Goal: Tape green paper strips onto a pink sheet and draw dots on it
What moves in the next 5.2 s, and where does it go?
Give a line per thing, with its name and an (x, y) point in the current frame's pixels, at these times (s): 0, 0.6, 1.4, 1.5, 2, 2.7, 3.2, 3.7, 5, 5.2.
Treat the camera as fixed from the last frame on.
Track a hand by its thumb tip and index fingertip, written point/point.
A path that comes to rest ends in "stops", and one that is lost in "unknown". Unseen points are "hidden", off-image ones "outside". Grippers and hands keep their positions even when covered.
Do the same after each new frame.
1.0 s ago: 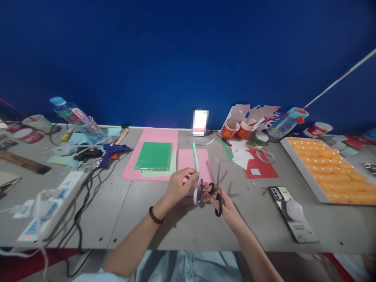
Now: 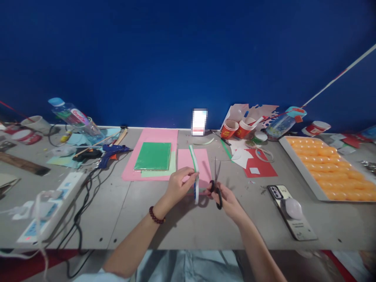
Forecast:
black-handled scissors: (216, 186) (226, 193) (225, 189) stops
right hand: (201, 195)/(198, 193) (219, 203)/(221, 207) (221, 199)/(221, 205) (220, 199)/(221, 205) (221, 199)/(221, 204) (221, 200)/(223, 204) (221, 199)/(222, 204) (220, 199)/(222, 204) (222, 198)/(222, 204) (223, 197)/(222, 204)

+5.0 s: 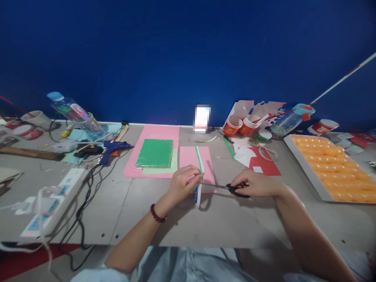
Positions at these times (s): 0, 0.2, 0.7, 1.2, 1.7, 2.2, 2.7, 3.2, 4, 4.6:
black-handled scissors: (228, 187) (228, 187) (228, 189) (228, 189) (227, 189) (228, 189) (227, 190) (225, 191) (224, 194) (221, 191)
green paper strip: (200, 161) (200, 161) (200, 162) (200, 163) (201, 163) (201, 163) (203, 164) (203, 162) (206, 168) (201, 170)
right hand: (225, 196)/(224, 202) (225, 196)/(224, 203) (222, 200)/(225, 204) (222, 200)/(224, 204) (220, 199)/(223, 202) (220, 203)/(226, 202) (219, 201)/(231, 201) (221, 201)/(230, 203) (217, 207)/(227, 206) (215, 203)/(226, 201)

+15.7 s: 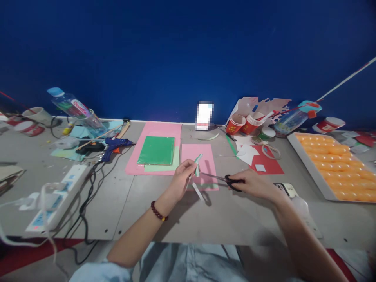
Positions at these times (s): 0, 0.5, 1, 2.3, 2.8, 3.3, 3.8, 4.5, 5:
black-handled scissors: (226, 179) (221, 172) (231, 173) stops
green paper strip: (197, 163) (196, 162) (199, 164) (201, 151) (208, 157) (206, 169) (206, 180) (206, 178) (204, 173)
roll of double-sided tape: (198, 192) (198, 190) (198, 186) (224, 147) (227, 146) stops
left hand: (187, 167)/(184, 173) (185, 165)/(181, 172) (190, 171)/(184, 176) (188, 170)/(185, 162) (195, 175)/(192, 170) (193, 172)/(189, 174) (185, 166)/(183, 169) (186, 168)/(185, 171) (193, 174)/(192, 178)
right hand: (221, 187)/(221, 193) (217, 178)/(216, 181) (183, 194)/(185, 197) (202, 148)/(204, 152) (201, 160)/(200, 161) (194, 171)/(196, 154) (192, 179)/(189, 165) (195, 173)/(193, 165) (197, 174)/(191, 174)

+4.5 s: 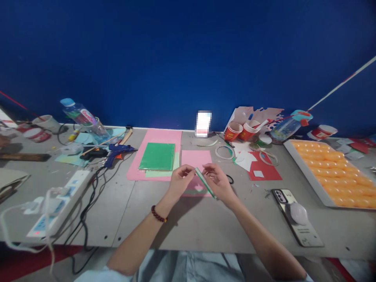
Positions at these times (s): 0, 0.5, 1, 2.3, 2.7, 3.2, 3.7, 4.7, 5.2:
green paper strip: (205, 183) (203, 178) (202, 178) (203, 179) (205, 181) (198, 167) (194, 171) stops
white tape backing strip: hidden hidden hidden hidden hidden (219, 163) (210, 175) (214, 186) (216, 185)
left hand: (185, 174)/(185, 177) (192, 180)/(191, 183) (191, 181)/(193, 184) (191, 181)/(193, 185) (191, 183)/(191, 187) (179, 171)/(175, 174) (180, 173)/(176, 176) (171, 169)/(170, 168) (169, 168)/(167, 168)
right hand: (194, 179)/(192, 171) (196, 180)/(191, 179) (194, 180)/(190, 181) (194, 179)/(193, 181) (196, 177)/(196, 180) (221, 162)/(220, 167) (216, 178)/(214, 175) (212, 193)/(210, 199) (214, 192)/(211, 196)

